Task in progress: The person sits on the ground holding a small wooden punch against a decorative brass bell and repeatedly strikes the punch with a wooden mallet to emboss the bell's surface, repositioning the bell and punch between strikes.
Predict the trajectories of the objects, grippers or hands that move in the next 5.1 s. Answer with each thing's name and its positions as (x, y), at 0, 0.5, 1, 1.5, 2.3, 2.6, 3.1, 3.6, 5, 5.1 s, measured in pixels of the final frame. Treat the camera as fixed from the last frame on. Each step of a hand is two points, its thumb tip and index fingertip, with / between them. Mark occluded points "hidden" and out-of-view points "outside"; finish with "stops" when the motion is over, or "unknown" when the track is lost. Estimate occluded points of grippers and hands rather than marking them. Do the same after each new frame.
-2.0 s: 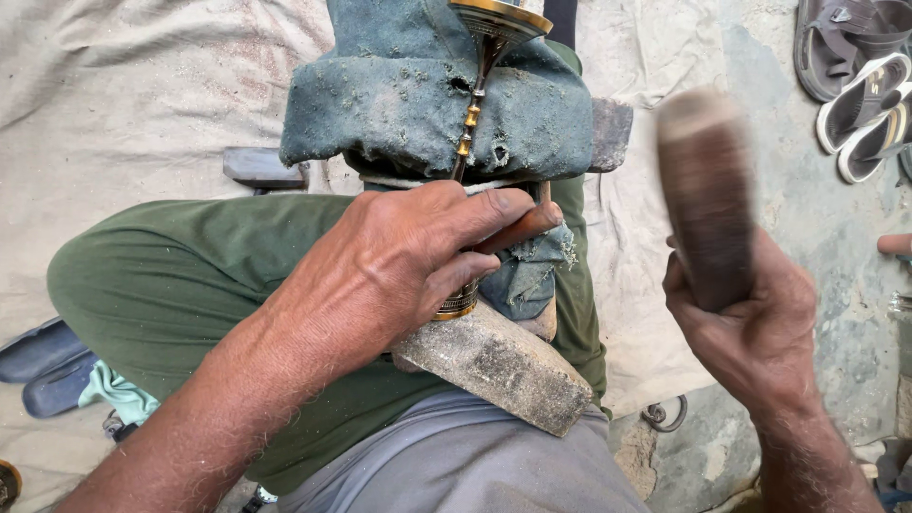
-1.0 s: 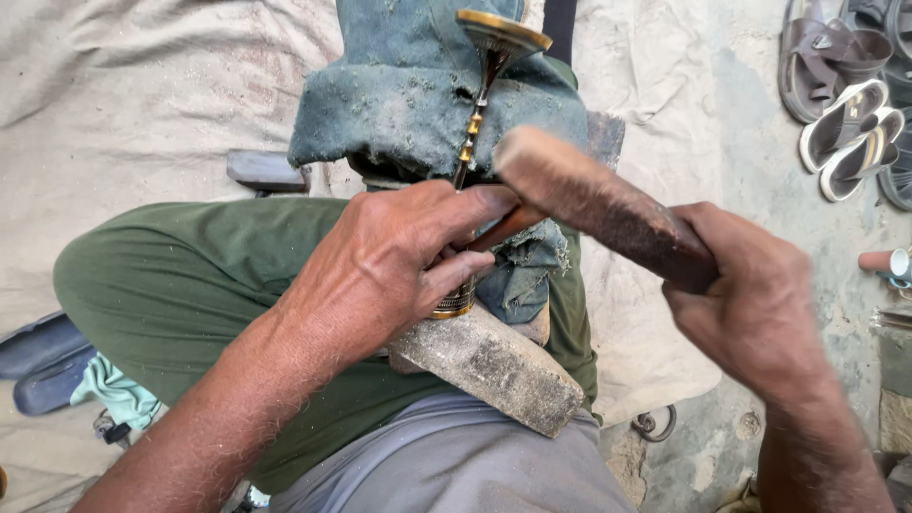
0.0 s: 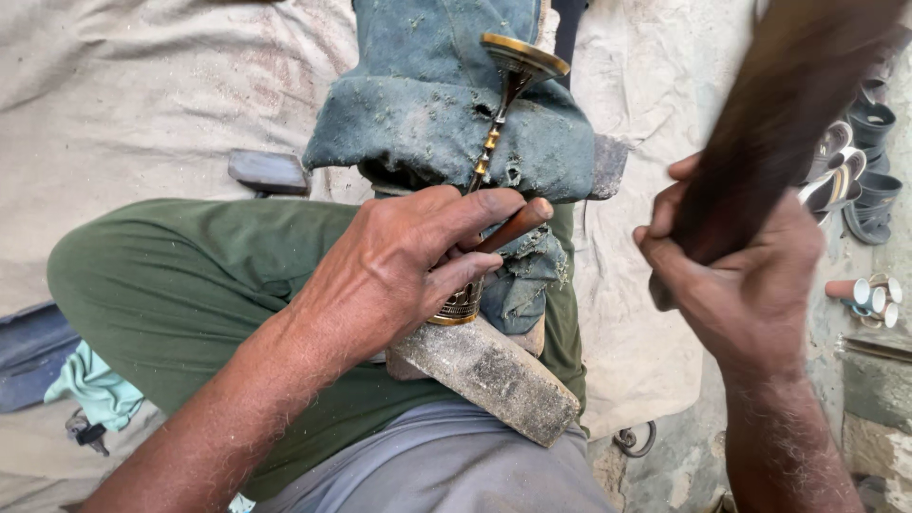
wooden mallet stick: (755, 143) (719, 121) (609, 145) (639, 203) (688, 169) (793, 149) (693, 177) (654, 229) (499, 200) (503, 199)
small wooden-handled punch: (509, 229) (505, 229) (499, 228) (496, 225) (498, 223) (498, 220) (489, 224) (504, 236) (415, 267) (430, 271)
engraved brass bell with stem: (482, 168) (482, 168) (482, 168) (482, 168) (482, 168) (482, 168) (482, 168) (482, 168) (460, 199) (459, 193)
left hand: (493, 272)/(512, 203) (491, 268)/(511, 199) (487, 271)/(505, 202) (483, 268)/(502, 195) (488, 267)/(509, 190) (486, 265)/(507, 189) (487, 274)/(506, 195) (487, 277)/(504, 213) (412, 300)/(411, 244) (418, 305)/(425, 251)
right hand: (654, 221)/(673, 178) (650, 221)/(672, 181) (646, 237)/(652, 188) (701, 254)/(703, 232) (708, 246)/(725, 212) (701, 250)/(719, 215) (702, 267)/(715, 243) (704, 268)/(694, 246) (509, 320)/(484, 250) (506, 316)/(480, 250)

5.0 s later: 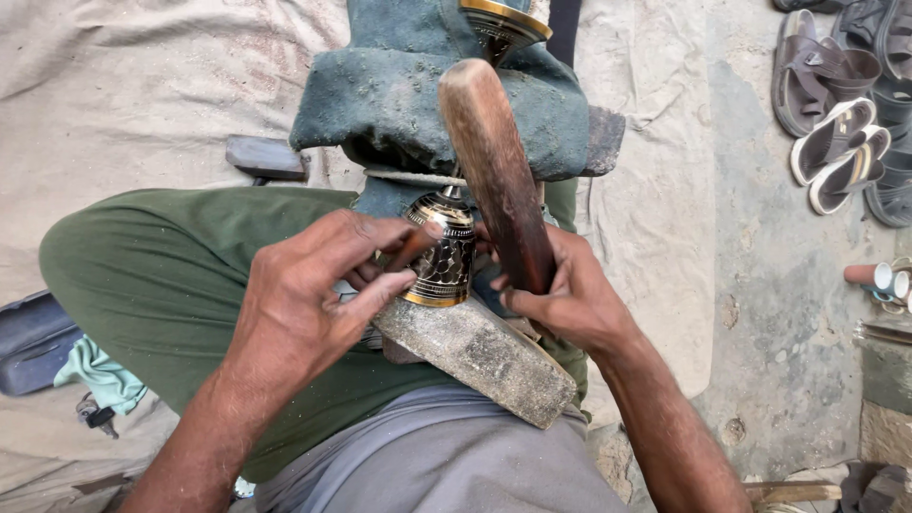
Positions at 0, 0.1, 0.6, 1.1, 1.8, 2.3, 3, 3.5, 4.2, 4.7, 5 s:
wooden mallet stick: (499, 182) (503, 181) (593, 164) (574, 146) (532, 186) (534, 131) (561, 197) (570, 167) (599, 137) (572, 198) (585, 167)
small wooden-handled punch: (410, 249) (425, 253) (393, 227) (412, 225) (413, 225) (422, 217) (440, 226) (451, 220) (460, 224) stops
left hand: (409, 283)/(406, 225) (415, 287)/(420, 233) (424, 250)/(389, 197) (442, 243)/(401, 198) (440, 241)/(410, 202) (444, 244)/(419, 190) (453, 248)/(442, 188) (456, 254)/(453, 188) (459, 259)/(464, 188) (464, 259)/(475, 190) (467, 251)/(470, 188)
right hand: (510, 304)/(484, 234) (506, 301)/(481, 234) (548, 273)/(569, 225) (665, 230)/(675, 119) (658, 230)/(633, 121) (660, 234)/(660, 135) (650, 248)/(653, 160) (652, 249)/(670, 163) (646, 263)/(679, 159) (639, 263)/(639, 181) (642, 257)/(665, 169)

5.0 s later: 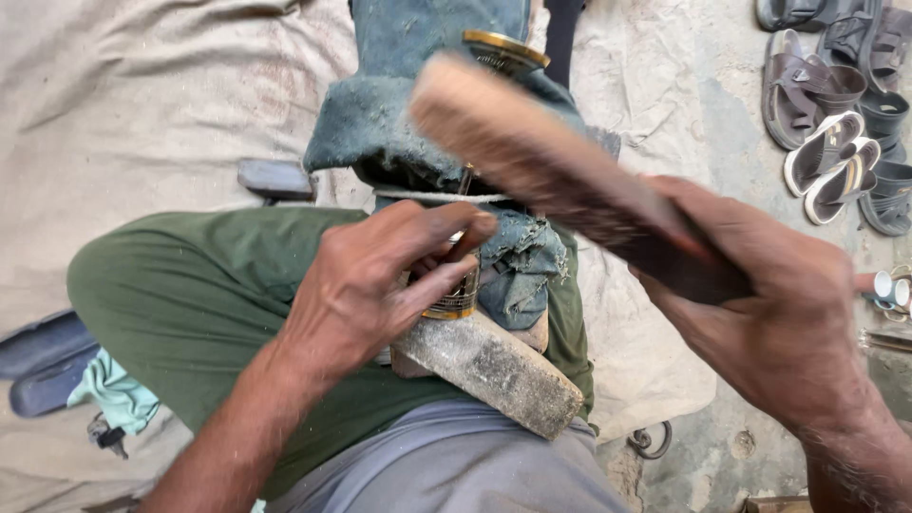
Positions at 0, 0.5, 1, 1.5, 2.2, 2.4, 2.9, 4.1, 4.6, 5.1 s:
wooden mallet stick: (584, 182) (571, 95) (709, 91) (799, 230) (690, 209) (703, 202) (639, 225) (745, 249) (603, 165) (576, 169)
small wooden-handled punch: (467, 241) (414, 225) (431, 229) (480, 242) (496, 243) (501, 237) (406, 229) (450, 227) (448, 218) (452, 212)
left hand: (472, 265)/(475, 204) (447, 258)/(416, 215) (453, 254)/(423, 209) (481, 275)/(484, 210) (482, 280)/(501, 215) (486, 276)/(505, 212) (432, 264)/(421, 196) (457, 271)/(449, 200) (457, 254)/(444, 186) (461, 254)/(445, 190)
right hand: (642, 267)/(661, 182) (671, 199)/(681, 108) (681, 225)/(654, 142) (681, 296)/(712, 209) (675, 331)/(692, 284) (671, 329)/(692, 291) (603, 326)/(618, 299) (659, 314)/(665, 212) (690, 245)/(691, 190) (689, 239)/(677, 189)

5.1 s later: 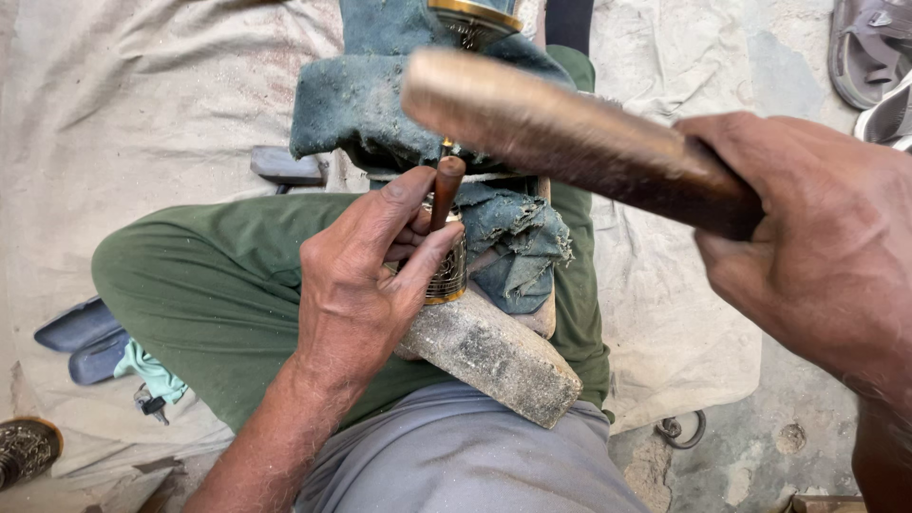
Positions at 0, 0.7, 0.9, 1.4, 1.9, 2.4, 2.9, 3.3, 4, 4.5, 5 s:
wooden mallet stick: (584, 143) (589, 115) (576, 111) (540, 129) (517, 99) (501, 158) (504, 165) (475, 77) (639, 125) (678, 276) (632, 258)
small wooden-handled punch: (445, 194) (429, 196) (427, 195) (418, 196) (403, 204) (399, 211) (401, 216) (402, 201) (377, 217) (492, 208) (508, 223)
left hand: (456, 236)/(435, 171) (450, 229)/(420, 171) (447, 233)/(418, 169) (445, 231)/(411, 172) (438, 231)/(392, 175) (430, 232)/(388, 200) (430, 231)/(387, 174) (432, 227)/(386, 175) (421, 239)/(378, 182) (481, 255)/(509, 181) (487, 261)/(518, 201)
right hand: (711, 217)/(698, 160) (703, 209)/(684, 141) (705, 207)/(685, 153) (703, 196)/(675, 127) (702, 192)/(682, 145) (679, 203)/(651, 122) (692, 192)/(663, 116) (669, 176)/(669, 128) (626, 222)/(660, 127) (618, 330)/(640, 268) (617, 330)/(651, 260)

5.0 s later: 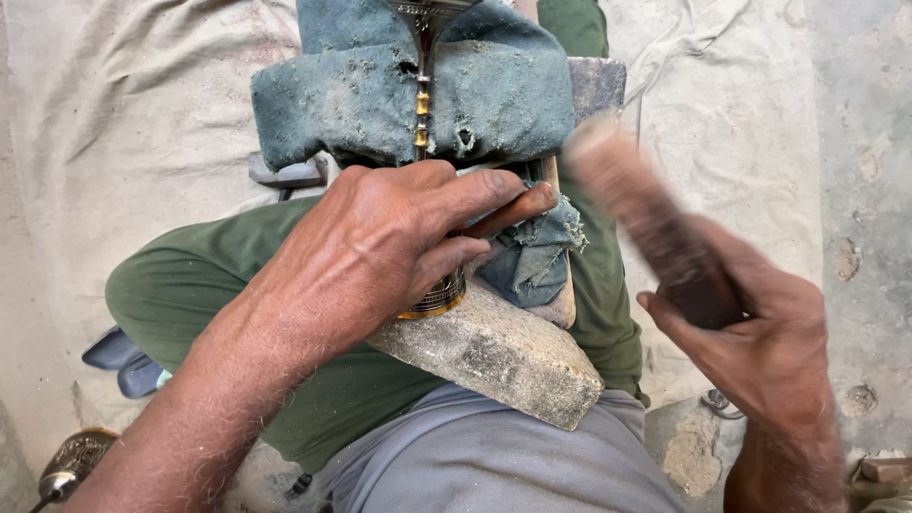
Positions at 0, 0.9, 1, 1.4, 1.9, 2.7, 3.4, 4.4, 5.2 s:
wooden mallet stick: (658, 231) (687, 207) (742, 184) (623, 209) (719, 190) (746, 144) (738, 126) (663, 140) (713, 124)
small wooden-handled punch: (507, 215) (503, 217) (496, 207) (512, 219) (512, 216) (505, 197) (499, 196) (494, 191) (491, 190)
left hand: (489, 258)/(516, 190) (487, 263)/(521, 186) (489, 259)/(524, 181) (490, 264)/(530, 196) (488, 261)/(528, 194) (484, 242)/(521, 171) (482, 241)/(507, 168) (480, 239)/(502, 165) (479, 242)/(493, 167)
right hand: (647, 311)/(681, 232) (627, 274)/(651, 249) (635, 276)/(666, 244) (636, 287)/(644, 259) (648, 282)/(659, 253) (663, 248)/(682, 212) (681, 247)/(692, 206) (687, 244)/(698, 200) (707, 228)/(724, 190)

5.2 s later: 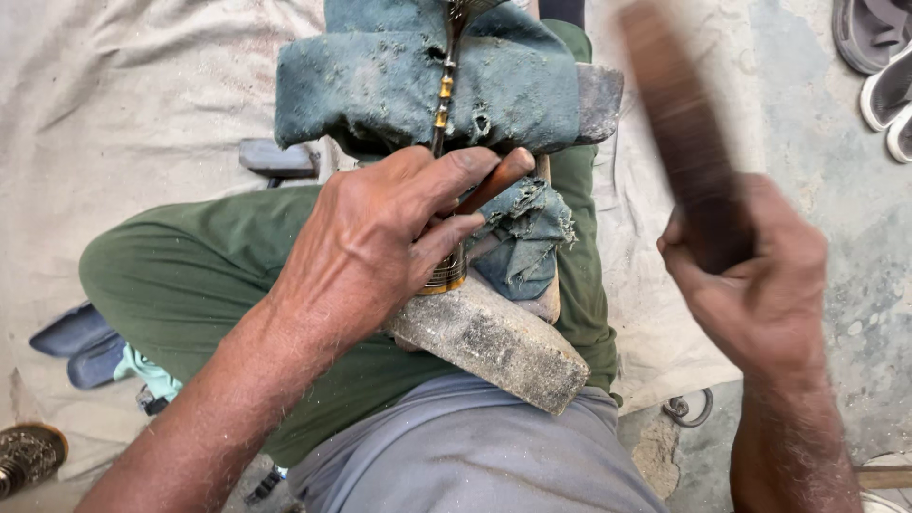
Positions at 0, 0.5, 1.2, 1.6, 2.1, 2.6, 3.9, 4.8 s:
wooden mallet stick: (687, 143) (745, 132) (581, 115) (542, 158) (662, 161) (812, 164) (677, 225) (518, 191)
small wooden-handled punch: (493, 182) (496, 183) (382, 193) (406, 209) (391, 177) (475, 185) (454, 183) (402, 229)
left hand: (477, 232)/(497, 160) (475, 227)/(488, 161) (428, 219)/(375, 170) (439, 219)/(392, 184) (430, 207)/(395, 191) (468, 235)/(473, 159) (470, 225)/(470, 148) (428, 235)/(397, 210)
right hand: (679, 236)/(695, 201) (701, 234)/(714, 203) (720, 193)/(733, 121) (729, 159)/(712, 87) unknown

